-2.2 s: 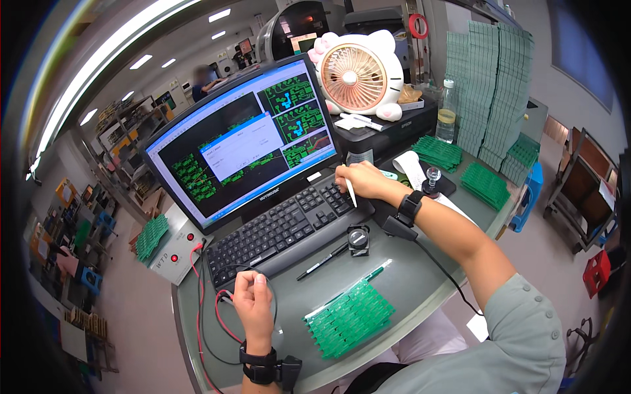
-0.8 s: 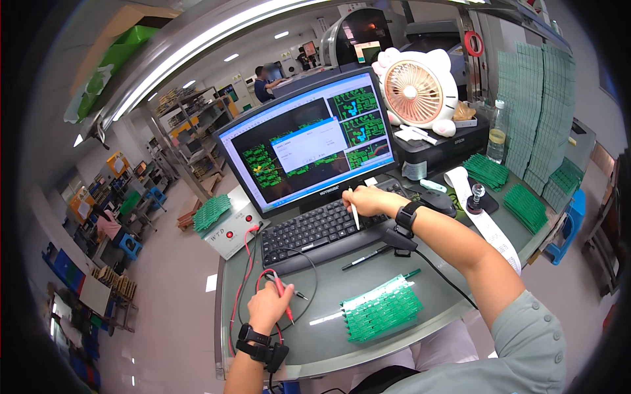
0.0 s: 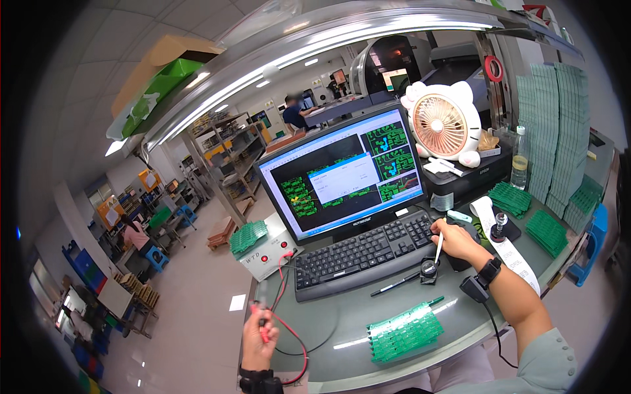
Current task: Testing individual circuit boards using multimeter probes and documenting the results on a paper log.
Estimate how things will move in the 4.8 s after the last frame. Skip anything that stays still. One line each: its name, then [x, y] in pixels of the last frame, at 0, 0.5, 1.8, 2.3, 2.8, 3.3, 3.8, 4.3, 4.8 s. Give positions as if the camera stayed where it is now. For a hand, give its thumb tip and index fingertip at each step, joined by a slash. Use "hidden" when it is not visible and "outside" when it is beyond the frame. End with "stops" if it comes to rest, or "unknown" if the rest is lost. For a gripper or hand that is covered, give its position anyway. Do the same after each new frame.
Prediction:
red multimeter probe: [260, 325] [305, 285] [323, 295] [322, 293] [323, 295] [328, 294] [331, 295] [329, 293] [320, 292]
gray multimeter probe: [264, 317] [291, 278] [305, 291] [304, 289] [303, 289] [311, 288] [313, 286] [314, 284] [306, 285]
white craft knife with yellow collar: [439, 247] [440, 243] [430, 233] [430, 223] [435, 234] [446, 243] [448, 244] [424, 295] [395, 343]
left hand: [264, 311]/[266, 304] [297, 270]/[318, 275] [326, 283]/[338, 285] [324, 282]/[337, 284] [328, 281]/[340, 284] [334, 281]/[347, 283] [335, 282]/[347, 280] [332, 279]/[346, 280] [313, 277]/[336, 277]
right hand: [433, 238]/[436, 229] [435, 235]/[437, 226] [422, 224]/[423, 223] [425, 214]/[427, 213] [423, 225]/[427, 224] [439, 232]/[441, 229] [438, 229]/[438, 226] [403, 296]/[403, 283] [393, 358]/[376, 331]

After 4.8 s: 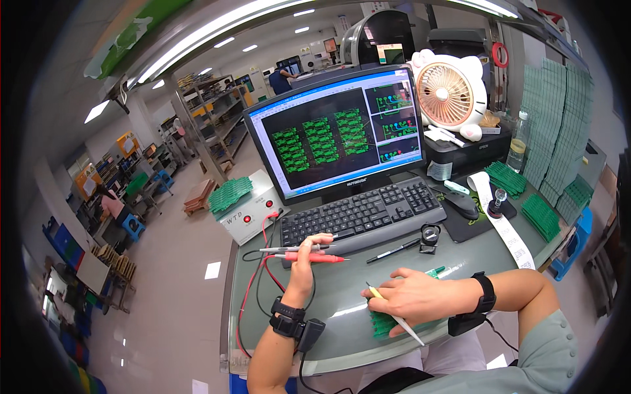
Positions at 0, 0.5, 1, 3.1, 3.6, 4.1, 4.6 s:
red multimeter probe: [312, 258] [331, 283] [350, 291] [351, 305] stops
gray multimeter probe: [296, 249] [320, 261] [334, 267] [434, 273] stops
white craft knife with yellow collar: [397, 316] [441, 265] [383, 273] [438, 282] stops
green circuit board panel: [399, 307] [386, 290] [376, 302] [387, 288] stops
left hand: [305, 240]/[329, 241] [322, 253]/[358, 275] [358, 278]/[369, 283] [371, 304]/[363, 295] stops
right hand: [394, 333]/[377, 302] [422, 299]/[412, 275] [352, 277]/[348, 264] [409, 298]/[417, 282] [408, 293]/[416, 282] stops

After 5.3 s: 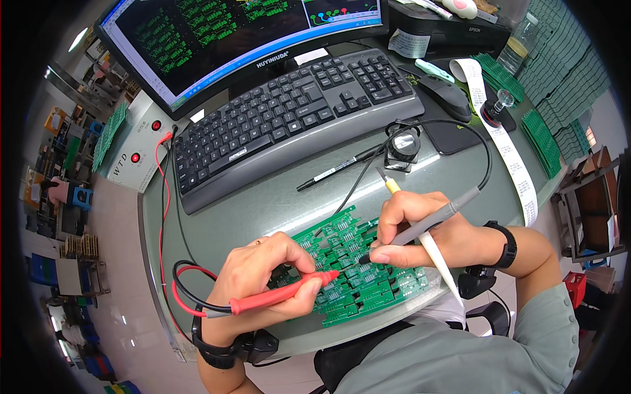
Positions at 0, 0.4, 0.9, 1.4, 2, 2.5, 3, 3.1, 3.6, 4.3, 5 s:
gray multimeter probe: [422, 227] [422, 228] [423, 229] [423, 229] [424, 206] [252, 273] [270, 268] [269, 267] [271, 262] stops
white craft knife with yellow collar: [429, 243] [429, 244] [429, 244] [428, 244] [435, 237] [439, 237] [445, 265] [446, 271] [433, 290] [434, 292] [445, 270]
left hand: [318, 283]/[301, 273] [316, 281]/[303, 267] [318, 283]/[303, 271] [316, 282]/[299, 269] [314, 279]/[310, 246] [316, 274]/[320, 285] [308, 289]/[330, 290] [307, 289]/[331, 289] [311, 286]/[335, 283] stops

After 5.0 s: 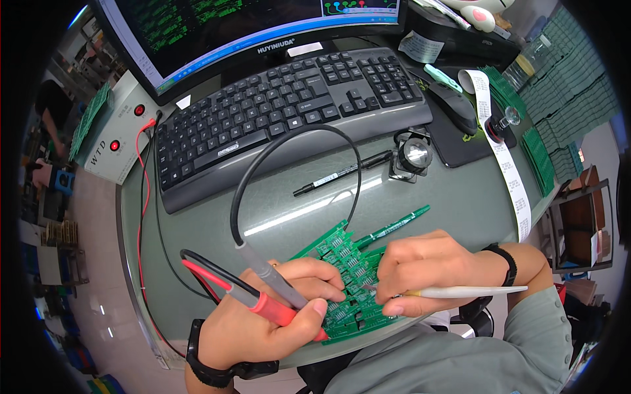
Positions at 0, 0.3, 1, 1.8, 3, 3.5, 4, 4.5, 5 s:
red multimeter probe: [279, 312] [281, 313] [281, 313] [277, 310] [276, 309] [275, 309] [273, 309] [284, 297] [214, 318]
gray multimeter probe: [272, 278] [276, 277] [275, 277] [274, 272] [268, 272] [268, 272] [267, 272] [273, 257] [157, 268]
white craft knife with yellow collar: [454, 292] [444, 290] [442, 297] [438, 295] [441, 306] [438, 315] [440, 305] [429, 129] [420, 235]
green circuit board panel: [337, 275] [337, 276] [338, 275] [337, 274] [339, 275] [338, 275] [337, 276] [339, 285] [287, 246]
left hand: [318, 306]/[337, 300] [318, 306]/[336, 303] [316, 305]/[338, 301] [315, 302]/[337, 301] [314, 301]/[337, 299] [312, 302]/[337, 299] [314, 301]/[337, 299] [313, 291]/[336, 291] [179, 255]/[250, 281]
right hand: [387, 308]/[383, 296] [382, 294]/[392, 282] [383, 295]/[391, 283] [382, 300]/[388, 284] [383, 297]/[398, 291] [382, 298]/[401, 292] [382, 298]/[391, 290] [397, 97]/[396, 94] [372, 233]/[371, 187]

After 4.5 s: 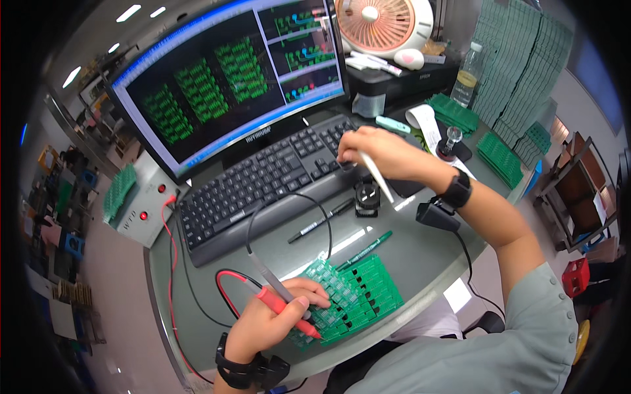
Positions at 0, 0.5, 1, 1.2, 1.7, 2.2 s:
red multimeter probe: [286, 311] [237, 304] [226, 297] [211, 275] [226, 289] [226, 289]
gray multimeter probe: [275, 284] [205, 275] [215, 279] [203, 255] [224, 274] [224, 274]
white craft knife with yellow collar: [376, 175] [369, 251] [415, 247] [506, 152] [512, 184] [524, 207]
green circuit board panel: [323, 297] [277, 266] [398, 185] [502, 128] [498, 158] [498, 158]
long white printed paper strip: [439, 150] [439, 150] [439, 150] [439, 150] [439, 150] [482, 190]
left hand: [305, 303]/[324, 305] [215, 278]/[260, 295] [215, 265]/[233, 278] [208, 245]/[214, 254] [165, 256]/[165, 252] [481, 259]/[479, 234]
right hand: [345, 159]/[346, 157] [334, 255]/[326, 226] [398, 285]/[391, 206] [491, 161]/[497, 133] [497, 165]/[493, 162] [504, 209]/[489, 204]

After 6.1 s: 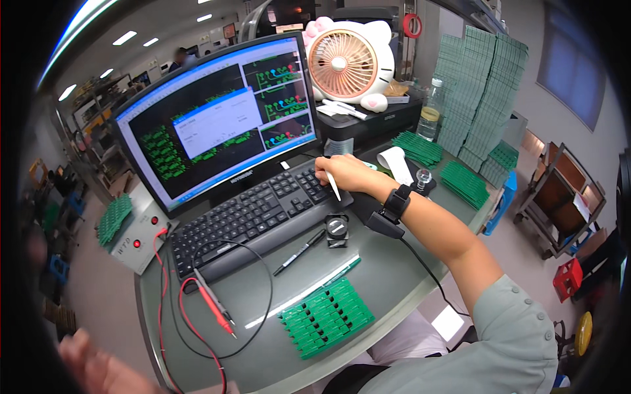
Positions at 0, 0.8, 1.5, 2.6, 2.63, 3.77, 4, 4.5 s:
red multimeter probe: [214, 308] [214, 308] [216, 311] [203, 276] stops
gray multimeter probe: [212, 295] [212, 295] [211, 293] [194, 265] [195, 266] [189, 273] stops
white craft knife with yellow collar: [332, 184] [332, 185] [332, 176] [358, 295] [359, 294] [364, 298] stops
left hand: [86, 353]/[69, 320] [118, 299]/[117, 282] [223, 299]/[206, 318] [216, 258]/[236, 254] [217, 260]/[237, 257] [207, 265]/[224, 262] stops
right hand: [318, 174]/[321, 172] [317, 174]/[321, 172] [325, 169]/[331, 168] [358, 326]/[332, 282] [360, 326]/[333, 282] [371, 325]/[349, 293] stops

